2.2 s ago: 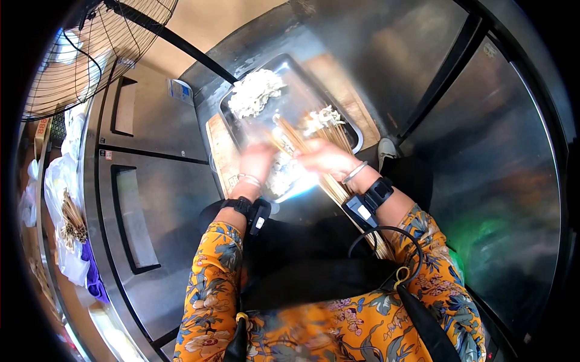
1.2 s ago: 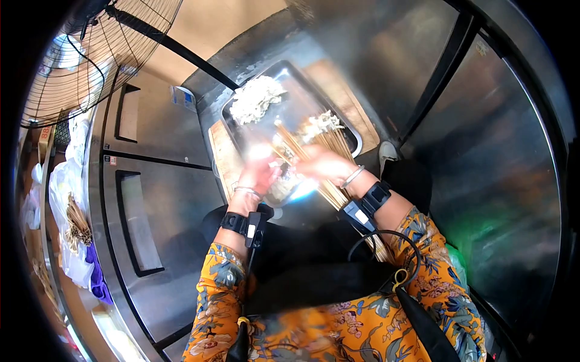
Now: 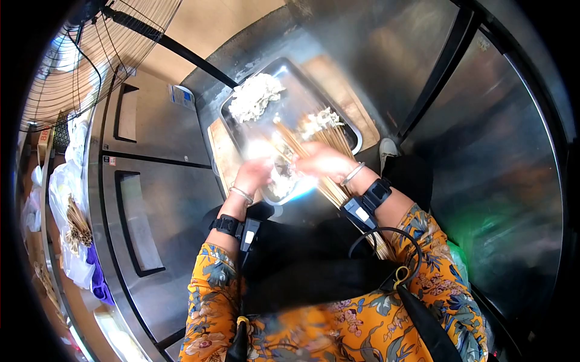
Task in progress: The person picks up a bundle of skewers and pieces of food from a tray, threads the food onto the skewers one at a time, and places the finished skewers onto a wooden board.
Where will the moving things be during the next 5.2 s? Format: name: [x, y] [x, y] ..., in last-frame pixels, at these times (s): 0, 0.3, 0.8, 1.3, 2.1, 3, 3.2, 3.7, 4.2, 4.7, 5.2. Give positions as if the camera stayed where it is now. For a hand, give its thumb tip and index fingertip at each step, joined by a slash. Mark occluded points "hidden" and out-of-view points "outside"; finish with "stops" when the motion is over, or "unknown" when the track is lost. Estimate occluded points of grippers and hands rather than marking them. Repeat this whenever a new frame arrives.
small white food piece: [273, 170] [276, 171] [275, 163] [272, 150] [261, 141] [264, 147] [263, 147] [266, 145] [270, 153] [267, 149] [266, 148]
left hand: [272, 167]/[273, 165] [265, 163]/[270, 165] [262, 162]/[267, 161] [256, 148]/[259, 148] [250, 132]/[252, 125] [258, 142]/[259, 136] [255, 141]/[257, 136] [257, 137]/[257, 131] [261, 147]/[268, 142] [255, 142]/[258, 133] [258, 142]/[262, 135]

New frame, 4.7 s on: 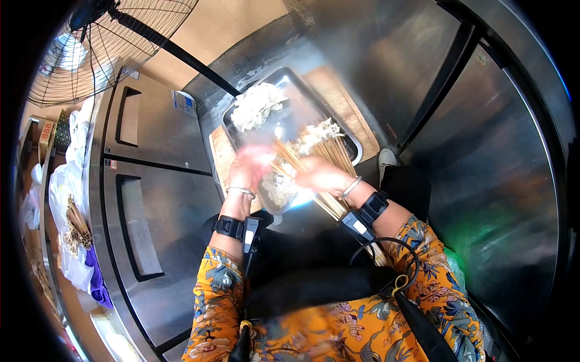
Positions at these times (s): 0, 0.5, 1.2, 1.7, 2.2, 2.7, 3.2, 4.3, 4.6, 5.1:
small white food piece: [269, 159] [268, 158] [270, 159] [270, 158] [275, 157] [283, 167] hidden hidden hidden hidden
left hand: [257, 151]/[260, 143] [260, 152]/[264, 145] [258, 151]/[262, 148] [262, 152]/[265, 147] [269, 156]/[271, 150] [278, 160]/[281, 159] [288, 156]/[289, 155] [275, 155]/[274, 155] [273, 158]/[271, 157] [270, 162]/[267, 151]

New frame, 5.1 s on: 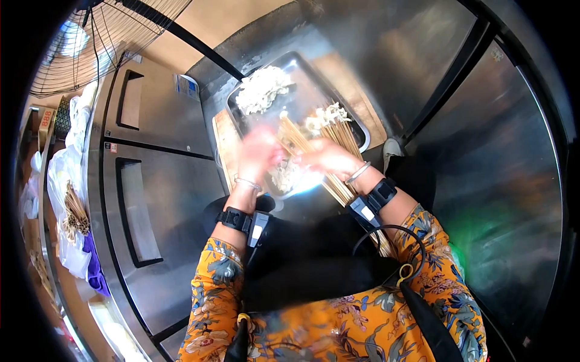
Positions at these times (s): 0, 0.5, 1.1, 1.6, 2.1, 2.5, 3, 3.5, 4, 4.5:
small white food piece: hidden hidden [278, 161] [272, 143] [273, 139] [272, 141] [276, 142] stops
left hand: [275, 145]/[272, 134] [293, 167]/[288, 163] [270, 151]/[273, 149] [261, 136]/[261, 128] [260, 134]/[265, 130] [265, 138]/[268, 136] [263, 133]/[264, 126] [270, 142]/[274, 138] [261, 136]/[265, 128] [266, 139]/[266, 131]

